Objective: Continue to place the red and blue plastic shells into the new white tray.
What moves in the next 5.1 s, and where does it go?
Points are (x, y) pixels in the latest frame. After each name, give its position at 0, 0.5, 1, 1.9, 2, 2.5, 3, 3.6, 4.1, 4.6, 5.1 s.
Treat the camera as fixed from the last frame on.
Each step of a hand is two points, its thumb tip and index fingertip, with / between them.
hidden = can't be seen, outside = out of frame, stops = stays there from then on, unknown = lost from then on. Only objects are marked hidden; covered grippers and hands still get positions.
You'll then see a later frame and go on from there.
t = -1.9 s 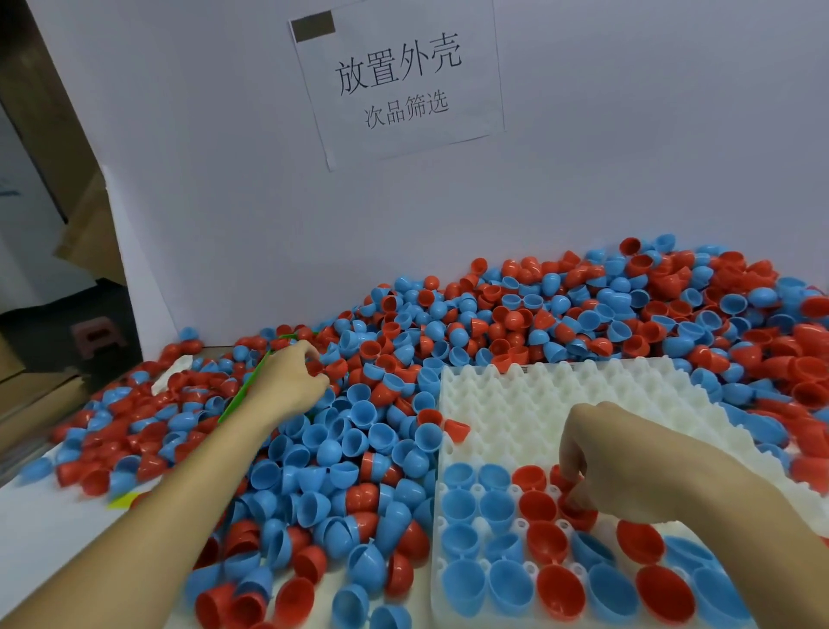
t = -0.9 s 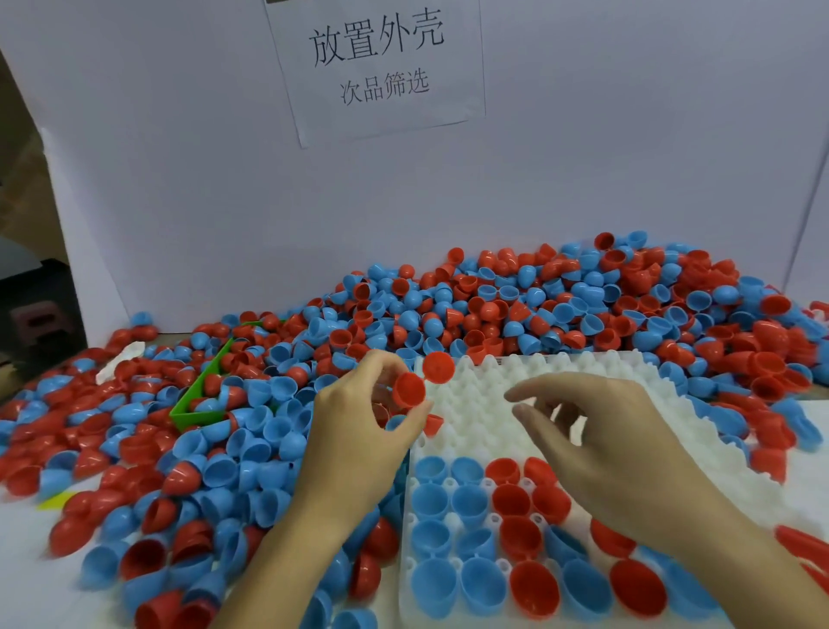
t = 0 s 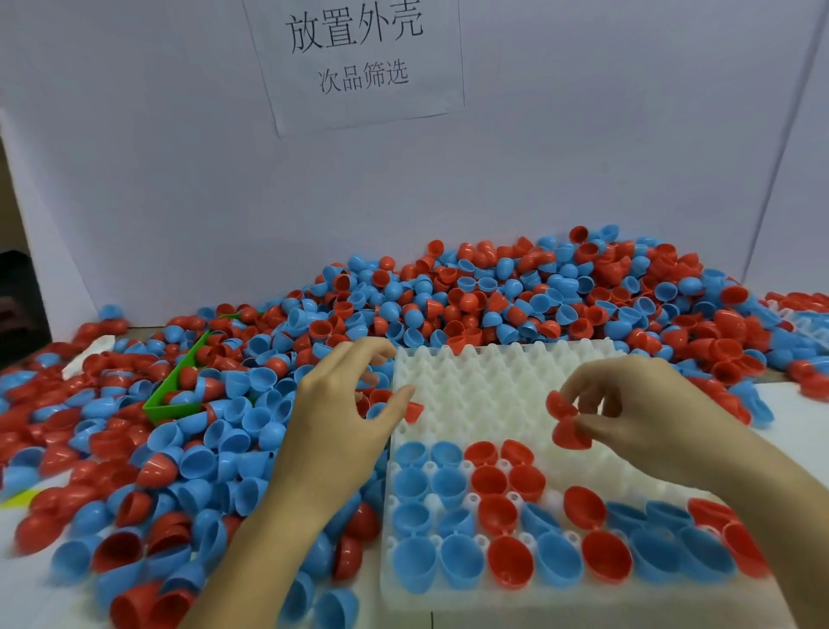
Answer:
red hinged plastic shell: (566, 420) (557, 466) (558, 465) (516, 395) (516, 392) (515, 380) (254, 321) hidden hidden hidden hidden
blue hinged plastic shell: hidden hidden hidden hidden hidden hidden hidden (363, 367) (367, 350) (467, 397) (487, 398)
left hand: (416, 388)/(404, 359) (368, 381)/(374, 367) (402, 380)/(414, 375) (510, 406)/(516, 366) (508, 407)/(513, 365) (512, 386)/(514, 353) (294, 325)/(255, 323) (350, 377)/(378, 363) (391, 349)/(394, 337) (480, 412)/(480, 358) (477, 394)/(478, 361)
right hand: (563, 418)/(555, 410) (555, 456)/(532, 454) (557, 458)/(530, 456) (524, 396)/(527, 357) (523, 390)/(532, 345) (525, 380)/(519, 346) (526, 377)/(511, 349) (525, 385)/(504, 374) (521, 385)/(499, 376) (487, 404)/(479, 384) (492, 407)/(489, 380)

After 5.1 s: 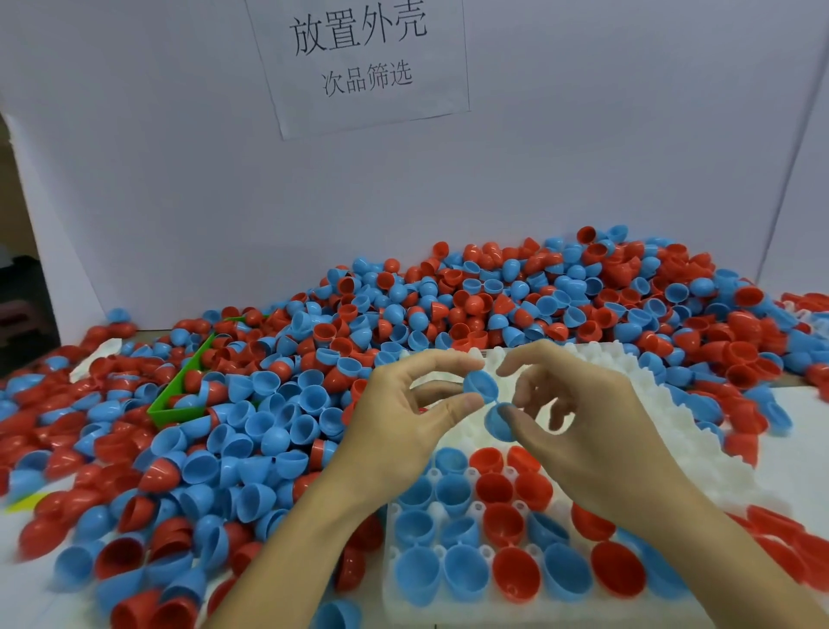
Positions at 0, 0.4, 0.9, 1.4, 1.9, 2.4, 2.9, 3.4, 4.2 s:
blue hinged plastic shell: (491, 403) (553, 408) (569, 474) stops
red hinged plastic shell: (404, 411) (404, 411) (404, 411) (404, 411) (401, 409) (398, 381) (488, 394) (561, 386) (606, 477)
left hand: (481, 398)/(483, 365) (452, 373)/(451, 352) (363, 350)/(370, 340) (394, 404)/(400, 396) (395, 396)/(410, 381) (401, 393)/(391, 379) (490, 424)/(485, 393) (491, 404)/(483, 366) (371, 352)/(378, 341)
right hand: (497, 413)/(494, 385) (550, 407)/(536, 394) (550, 463)/(555, 464) (548, 438)/(541, 449) (552, 411)/(532, 416) (552, 402)/(534, 408) (492, 400)/(491, 385) (561, 388)/(546, 384) (602, 467)/(584, 474)

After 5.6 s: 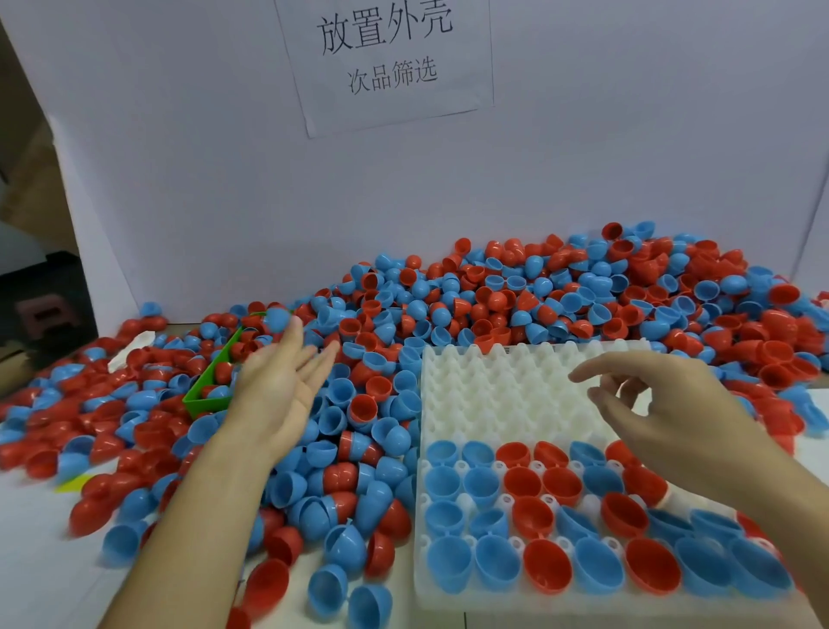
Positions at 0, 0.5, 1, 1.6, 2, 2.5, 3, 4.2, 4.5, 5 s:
blue hinged plastic shell: (391, 434) (393, 433) (415, 371) (513, 398) (518, 400) (664, 427) (679, 472) stops
blue hinged plastic shell: hidden hidden hidden hidden hidden hidden hidden (401, 374) (432, 380) (505, 405)
left hand: (304, 320)/(308, 328) (409, 444)/(412, 422) (425, 348)/(418, 338) (504, 374)/(514, 357) (512, 386)/(515, 378) (447, 346)/(457, 350) (436, 348)/(446, 349) (393, 334)/(397, 342) (436, 338)/(440, 349) (519, 419)/(531, 372)
right hand: (586, 393)/(566, 383) (581, 397)/(558, 387) (563, 395)/(539, 386) (519, 402)/(521, 386) (520, 415)/(506, 394) (652, 422)/(651, 423) (654, 459)/(650, 454) (615, 393)/(590, 388) (571, 389)/(554, 383) (524, 393)/(515, 383)

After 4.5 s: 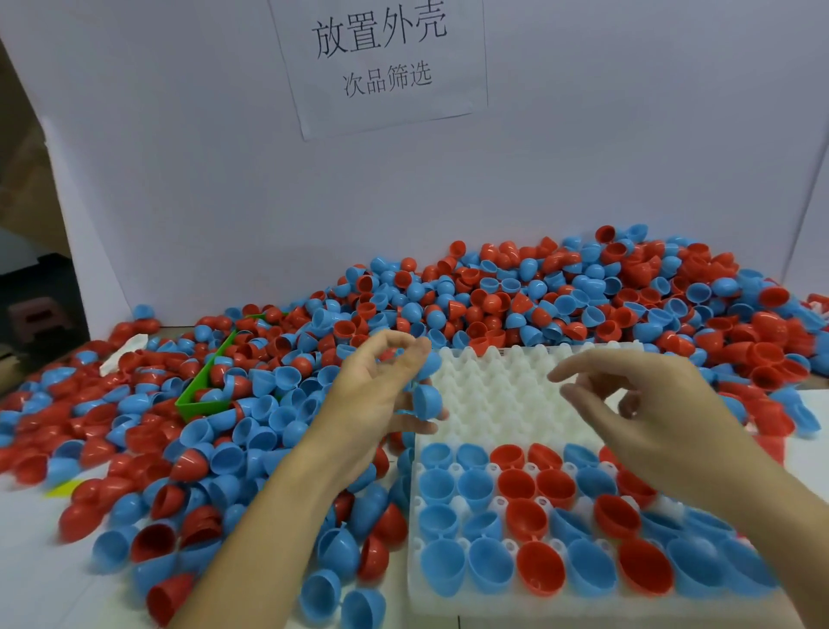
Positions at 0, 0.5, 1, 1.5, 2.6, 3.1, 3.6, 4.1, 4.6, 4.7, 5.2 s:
blue hinged plastic shell: (425, 383) (497, 407) (499, 406) (524, 396) (706, 471) stops
blue hinged plastic shell: hidden hidden hidden hidden hidden (398, 409) (396, 383) (411, 366) (521, 397) (527, 402) (545, 396)
left hand: (429, 340)/(433, 351) (512, 421)/(524, 375) (504, 397)/(487, 350) (504, 407)/(508, 398) (436, 360)/(447, 365) (392, 406)/(410, 388) (393, 383)/(380, 384) (416, 367)/(411, 358) (510, 419)/(504, 402) (522, 429)/(509, 415) (354, 323)/(289, 322)
right hand: (563, 391)/(547, 385) (516, 396)/(507, 385) (501, 424)/(507, 395) (524, 407)/(518, 389) (681, 473)/(678, 465) (710, 412)/(682, 434) (651, 373)/(632, 360) (591, 378)/(570, 368) (530, 377)/(525, 377) (534, 387)/(527, 394) (564, 385)/(554, 389)

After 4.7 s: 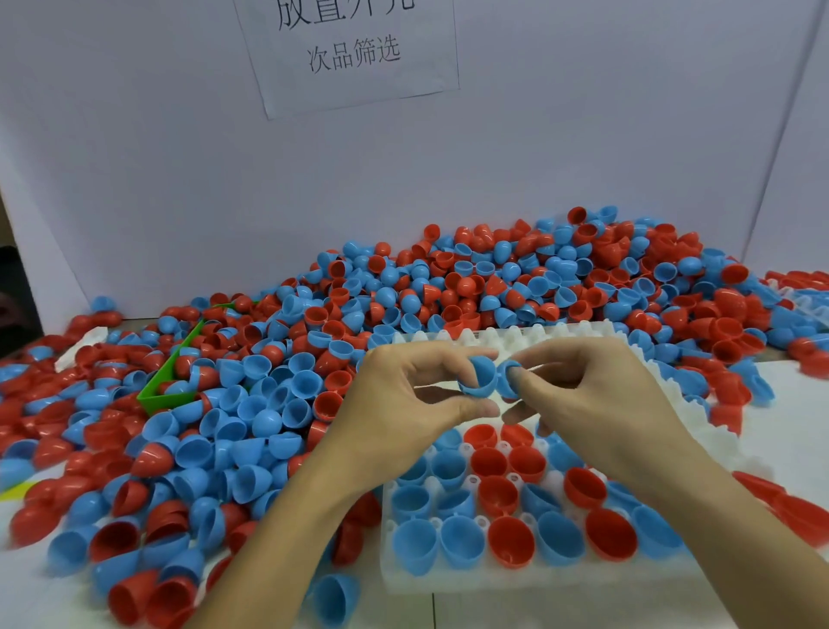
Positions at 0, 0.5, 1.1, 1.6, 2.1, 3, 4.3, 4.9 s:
blue hinged plastic shell: (494, 377) (516, 372) (501, 377) (504, 365) (717, 402) (710, 436) stops
blue hinged plastic shell: hidden hidden hidden hidden hidden hidden (387, 344) (484, 370)
left hand: (493, 407)/(480, 393) (323, 307)/(257, 308) (479, 391)/(478, 374) (492, 398)/(485, 367) (440, 344)/(438, 322) (418, 343)/(422, 323) (392, 344)/(395, 338) (470, 366)/(460, 342)
right hand: (505, 365)/(498, 372) (535, 363)/(525, 367) (510, 359)/(495, 338) (512, 367)/(502, 354) (717, 399)/(699, 386) (698, 440)/(679, 431) (495, 396)/(473, 370) (473, 383)/(492, 351)

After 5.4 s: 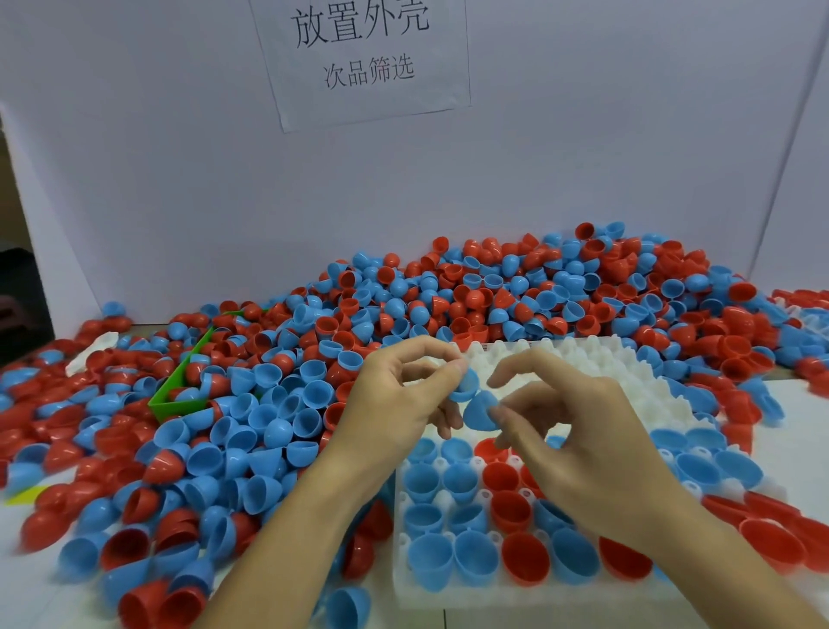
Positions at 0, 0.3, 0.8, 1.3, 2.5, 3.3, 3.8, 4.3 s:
blue hinged plastic shell: (473, 398) (483, 415) (442, 389) (412, 416) stops
blue hinged plastic shell: hidden hidden (383, 402) (383, 402) (383, 402) (367, 419) (390, 372) (353, 387)
left hand: (461, 362)/(468, 373) (474, 364)/(495, 374) (325, 328)/(348, 334) (328, 339)/(348, 343) (333, 365)/(344, 373) (332, 347)/(347, 352) (394, 348)/(402, 330) (364, 354)/(379, 338)
right hand: (488, 409)/(483, 389) (481, 433)/(471, 402) (447, 381)/(448, 377) (432, 410)/(430, 407) (401, 387)/(400, 396) (359, 402)/(369, 400) (394, 370)/(392, 338) (418, 346)/(421, 309)

